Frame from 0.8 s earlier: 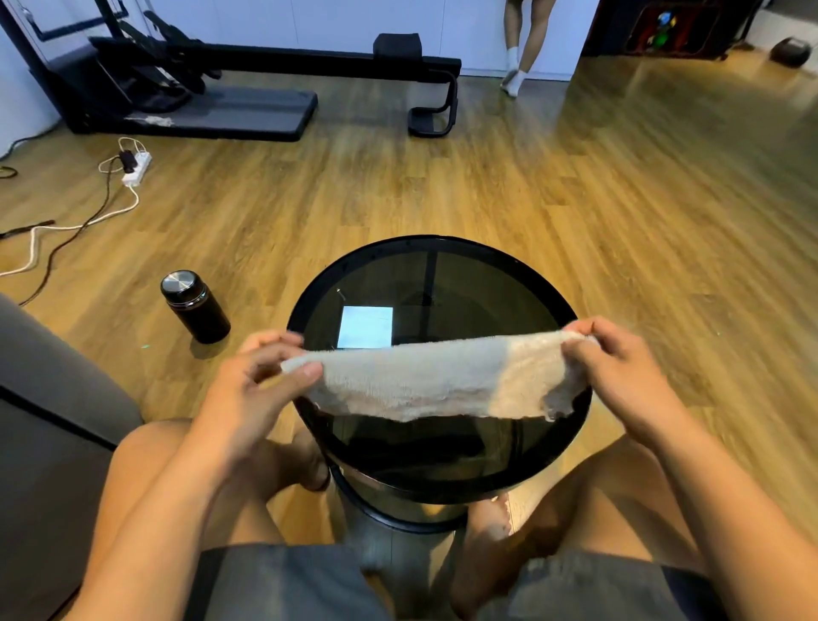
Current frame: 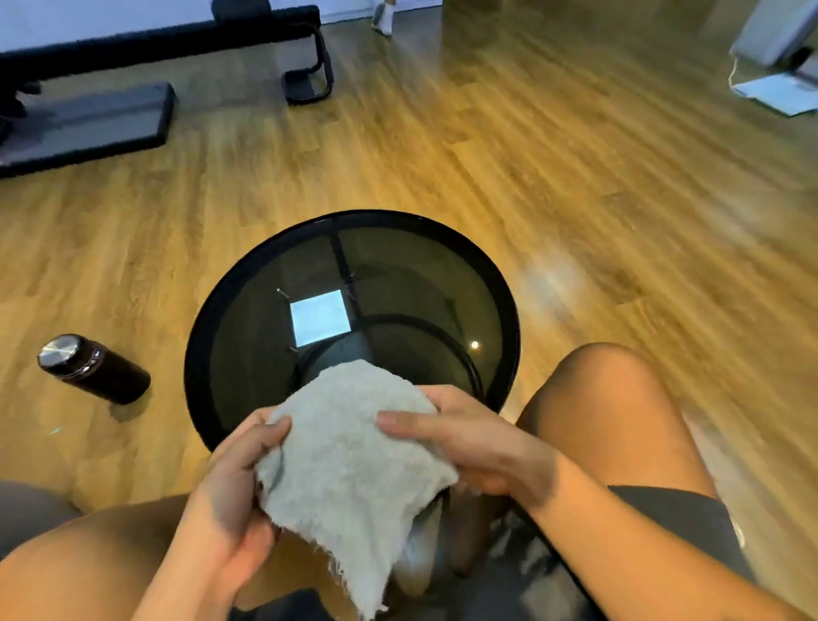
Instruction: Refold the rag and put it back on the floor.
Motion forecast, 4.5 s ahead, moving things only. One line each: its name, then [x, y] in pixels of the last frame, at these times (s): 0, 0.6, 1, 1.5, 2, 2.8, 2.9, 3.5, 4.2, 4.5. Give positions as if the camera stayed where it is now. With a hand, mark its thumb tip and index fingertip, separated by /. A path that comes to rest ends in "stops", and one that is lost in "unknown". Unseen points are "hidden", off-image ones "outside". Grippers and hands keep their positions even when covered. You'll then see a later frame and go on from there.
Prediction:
light gray rag: [354, 461] [497, 363] [497, 319] [370, 232] [191, 328] [474, 482] [523, 391] [567, 306] [612, 319] [595, 356]
left hand: [300, 426]/[311, 420] [483, 378]/[489, 369] [337, 354]/[318, 327] [337, 356]/[321, 327] [205, 347]/[192, 381] [386, 390]/[382, 402] [453, 370]/[456, 368] [542, 279]/[541, 271] [576, 322]/[576, 304] [565, 353]/[546, 338]
right hand: [384, 419]/[377, 412] [487, 366]/[519, 373] [501, 281]/[507, 293] [321, 206]/[345, 216] [165, 390]/[188, 388] [434, 394]/[452, 433] [503, 316]/[495, 349] [584, 307]/[563, 297] [629, 337]/[626, 309] [617, 357]/[618, 345]

